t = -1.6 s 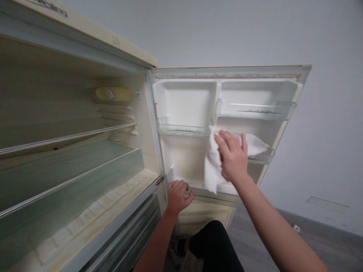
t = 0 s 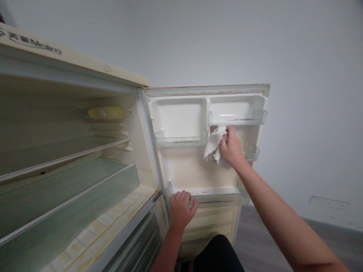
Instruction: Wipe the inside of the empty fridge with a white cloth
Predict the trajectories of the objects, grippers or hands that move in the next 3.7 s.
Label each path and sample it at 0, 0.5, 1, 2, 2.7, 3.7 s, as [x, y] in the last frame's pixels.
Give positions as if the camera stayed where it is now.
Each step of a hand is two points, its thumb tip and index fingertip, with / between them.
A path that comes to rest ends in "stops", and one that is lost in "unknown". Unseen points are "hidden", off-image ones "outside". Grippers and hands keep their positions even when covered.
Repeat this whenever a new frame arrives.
white cloth: [216, 144] [221, 146] [239, 145] [220, 148] [217, 195] [242, 172]
right hand: [225, 136]/[223, 131] [223, 139]/[215, 135] [239, 137]/[234, 134] [225, 153]/[227, 156] [220, 177]/[211, 175] [249, 159]/[228, 154]

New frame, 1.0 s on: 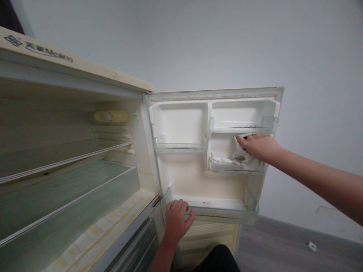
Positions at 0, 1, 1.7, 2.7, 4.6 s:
white cloth: [245, 153] [223, 157] [218, 212] [248, 186] [168, 180]
left hand: [189, 209]/[188, 213] [186, 208]/[185, 212] [190, 208]/[187, 212] [194, 209]/[188, 213] [169, 187]/[164, 179]
right hand: [246, 145]/[240, 141] [229, 164]/[231, 166] [222, 192]/[213, 188] [257, 172]/[232, 164] [170, 178]/[160, 168]

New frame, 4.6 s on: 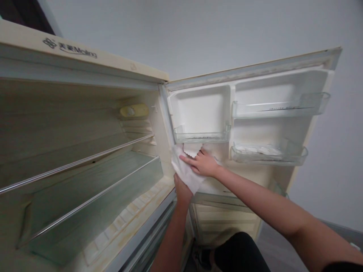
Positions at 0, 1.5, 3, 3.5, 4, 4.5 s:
white cloth: [188, 168] [251, 184] [246, 181] [210, 175] [207, 168] [190, 210]
left hand: [190, 174]/[184, 167] [188, 177]/[186, 172] [189, 178]/[187, 172] [189, 179]/[188, 172] [189, 179]/[188, 172] [173, 173]/[175, 174]
right hand: [191, 167]/[180, 157] [261, 178]/[245, 180] [265, 170]/[246, 166] [212, 172]/[202, 164] [212, 161]/[208, 160] [188, 200]/[194, 194]

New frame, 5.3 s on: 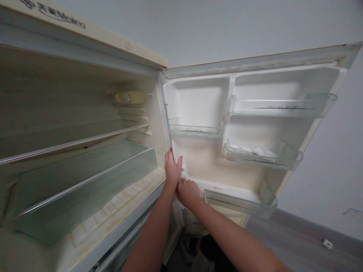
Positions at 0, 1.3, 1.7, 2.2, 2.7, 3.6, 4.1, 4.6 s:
white cloth: [189, 180] [217, 200] [200, 197] [196, 196] [192, 195] [245, 200] hidden hidden
right hand: [179, 187]/[179, 186] [214, 175]/[211, 184] [189, 182]/[188, 187] unknown

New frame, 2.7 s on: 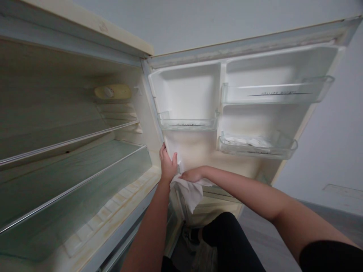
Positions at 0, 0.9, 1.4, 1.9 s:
white cloth: [190, 190] [242, 190] hidden hidden
right hand: [179, 179]/[180, 181] [234, 186]/[230, 189] unknown

